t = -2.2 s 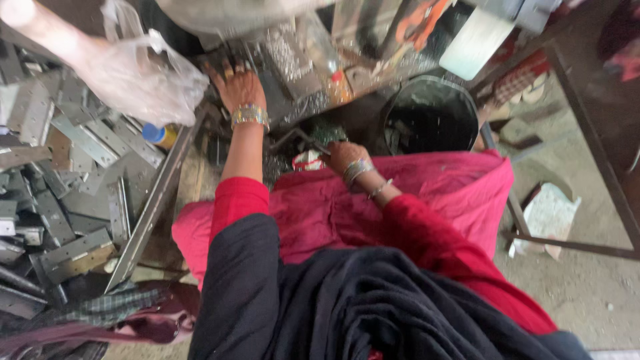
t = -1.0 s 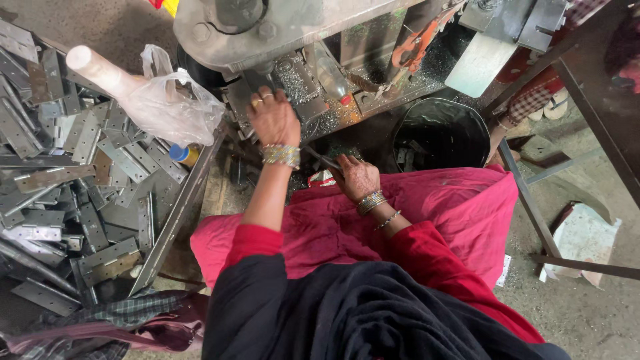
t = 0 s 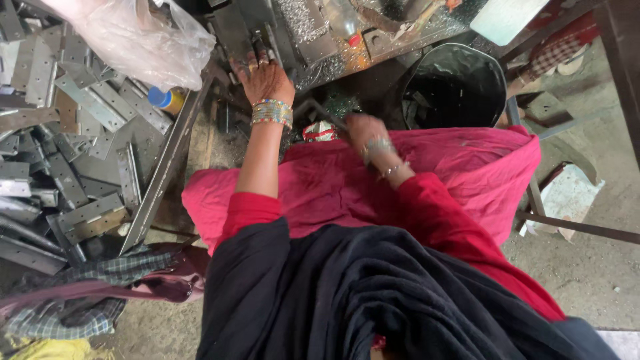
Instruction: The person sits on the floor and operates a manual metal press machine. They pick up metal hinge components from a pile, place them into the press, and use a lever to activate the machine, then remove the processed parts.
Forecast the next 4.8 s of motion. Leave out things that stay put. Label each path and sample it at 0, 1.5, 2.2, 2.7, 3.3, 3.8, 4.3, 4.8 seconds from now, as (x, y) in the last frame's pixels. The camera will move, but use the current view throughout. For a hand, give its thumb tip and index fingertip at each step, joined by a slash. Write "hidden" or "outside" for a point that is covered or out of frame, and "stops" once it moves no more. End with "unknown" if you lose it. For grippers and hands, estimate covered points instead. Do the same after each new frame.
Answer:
bent metal press lever: (316, 106) (313, 99) (308, 99) (311, 113) (307, 116) (312, 114) stops
steel hinge: (243, 38) (237, 24) (232, 19) (224, 65) hidden hidden hidden hidden
steel hinge: (128, 173) (128, 173) (128, 173) (128, 173) (109, 163) (144, 136) (271, 60) (240, 48)
left hand: (280, 76)/(267, 55) (268, 51)/(263, 36) (258, 40)/(253, 37) (254, 85)/(240, 59) (125, 184)/(121, 186) (135, 151)/(122, 141) (289, 90)/(285, 68) (280, 84)/(268, 71)
right hand: (339, 130)/(348, 123) (330, 121)/(346, 115) (325, 125)/(343, 120) (332, 131)/(340, 119) (335, 135)/(341, 125) (336, 134)/(346, 124) (339, 136)/(347, 124) (332, 134)/(347, 126)

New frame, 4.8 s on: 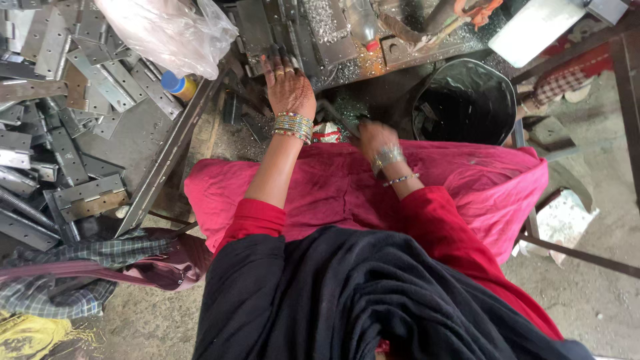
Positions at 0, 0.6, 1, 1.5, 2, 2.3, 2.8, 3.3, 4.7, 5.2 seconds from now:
bent metal press lever: (332, 113) (332, 100) (329, 99) (331, 107) (334, 110) (334, 95) (332, 93) (325, 94) (330, 118) (338, 121)
steel hinge: (268, 38) (268, 29) (268, 31) (269, 25) (267, 11) (275, 11) (304, 18) (277, 42) (274, 24) (285, 20)
left hand: (302, 78)/(292, 64) (301, 61)/(294, 52) (300, 64)/(291, 72) (298, 46)/(295, 50) (291, 34)/(287, 27) (292, 40)/(290, 26) (319, 54)/(304, 26) (297, 87)/(295, 82) (292, 53)/(289, 46) (295, 47)/(290, 36)
right hand: (346, 133)/(363, 127) (347, 132)/(362, 126) (346, 124)/(362, 121) (345, 129)/(362, 125) (348, 136)/(363, 137) (346, 108)/(359, 101) (345, 81)/(357, 77) (338, 89)/(353, 87) (344, 144)/(359, 145) (357, 145)/(367, 145)

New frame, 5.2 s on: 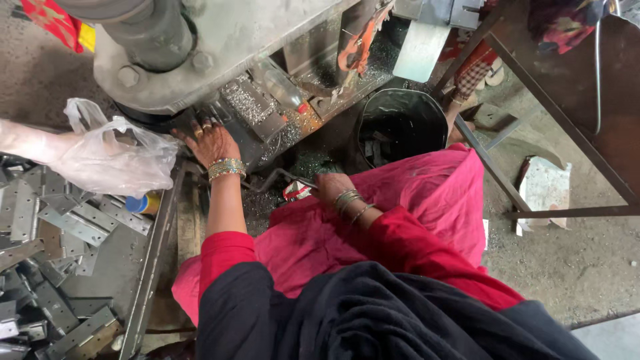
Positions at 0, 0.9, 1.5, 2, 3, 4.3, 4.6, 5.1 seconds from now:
bent metal press lever: (285, 174) (270, 176) (274, 184) (279, 186) (283, 183) stops
steel hinge: (198, 124) (102, 282) (76, 252) (124, 269) stops
steel hinge: hidden hidden hidden (50, 262) (232, 172) (212, 152) (212, 151) (209, 147)
left hand: (223, 131)/(216, 123) (122, 272)/(105, 283) (104, 237)/(54, 249) (87, 251)/(67, 257) (226, 190)/(216, 169) (253, 173)/(238, 161) (249, 172)/(239, 164) (247, 169)/(237, 163)
right hand: (309, 188)/(318, 184) (297, 187)/(301, 182) (300, 189)/(304, 184) (310, 195)/(313, 190) (310, 193)/(314, 185) (302, 198)/(317, 191) stops

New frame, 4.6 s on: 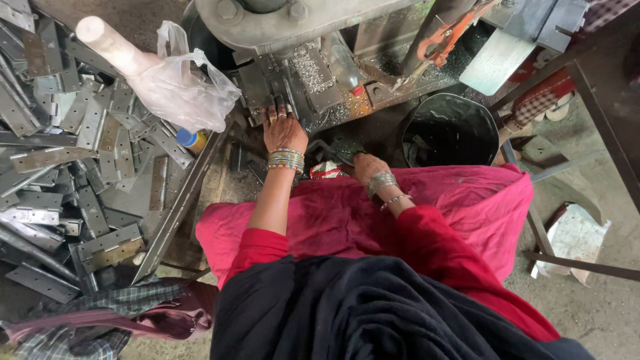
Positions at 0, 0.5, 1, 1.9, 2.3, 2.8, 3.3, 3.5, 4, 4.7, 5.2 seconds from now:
bent metal press lever: (326, 148) (326, 145) (320, 132) (324, 133) (323, 133) (323, 133) (323, 134) (322, 132) (316, 135) (326, 138) (324, 144)
steel hinge: (266, 92) (265, 86) (263, 85) (270, 87) (271, 85) (270, 85) (270, 86) (268, 84) (258, 87) (272, 79) (262, 81)
left hand: (296, 123)/(287, 113) (295, 119)/(286, 111) (291, 106)/(286, 100) (294, 111)/(288, 108) (295, 112)/(289, 108) (296, 113)/(288, 108) (296, 113)/(288, 106) (293, 113)/(287, 110) (287, 105)/(280, 97) (293, 103)/(287, 96) (284, 92)/(280, 93)
right hand: (343, 163)/(354, 158) (340, 163)/(355, 162) (327, 143)/(345, 138) (332, 137)/(344, 129) (331, 137)/(345, 132) (332, 139)/(343, 133) (332, 141)/(344, 135) (332, 139)/(344, 132) (327, 140)/(339, 135) (338, 156)/(354, 154) (344, 164)/(354, 158)

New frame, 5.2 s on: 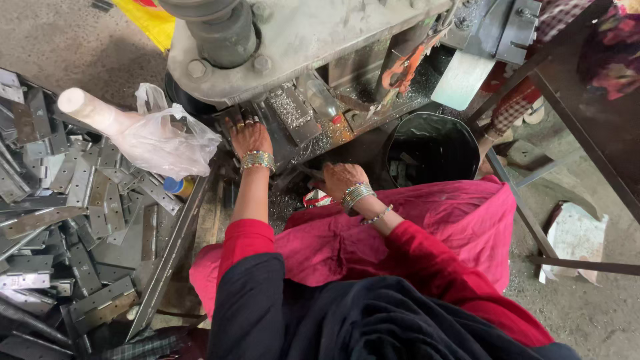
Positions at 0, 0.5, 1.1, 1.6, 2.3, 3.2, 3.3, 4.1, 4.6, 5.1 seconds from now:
steel hinge: (238, 120) (235, 114) (237, 109) (235, 117) (265, 119) (253, 131) (253, 128) (242, 135) stops
left hand: (260, 128)/(256, 129) (250, 123)/(249, 121) (254, 119)/(252, 117) (254, 124)/(249, 109) (281, 135)/(272, 120) (282, 164)/(270, 148) (283, 165)/(271, 149) (275, 164)/(264, 150) (269, 159)/(262, 149) (269, 157)/(260, 146)
right hand: (326, 187)/(336, 179) (317, 178)/(329, 172) (323, 187)/(334, 182) (329, 195)/(340, 188) (331, 189)/(337, 178) (331, 192)/(337, 179) (332, 191)/(337, 179) (324, 195)/(331, 184) (314, 192)/(324, 181) (315, 191)/(323, 179)

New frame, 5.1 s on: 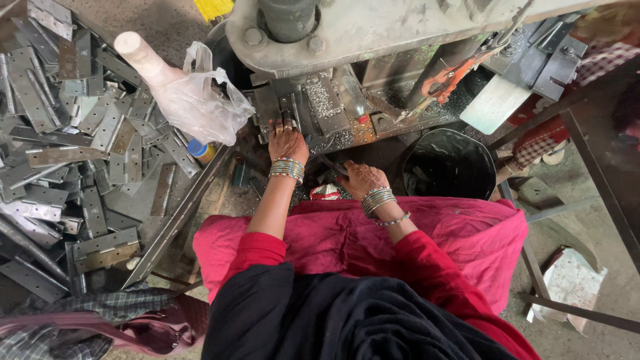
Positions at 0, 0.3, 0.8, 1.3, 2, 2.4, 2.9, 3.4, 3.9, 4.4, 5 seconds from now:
right hand: (339, 179)/(348, 169) (338, 179)/(349, 169) (334, 175)/(347, 165) (333, 177)/(346, 166) (332, 174)/(346, 165) (333, 172)/(347, 164) stops

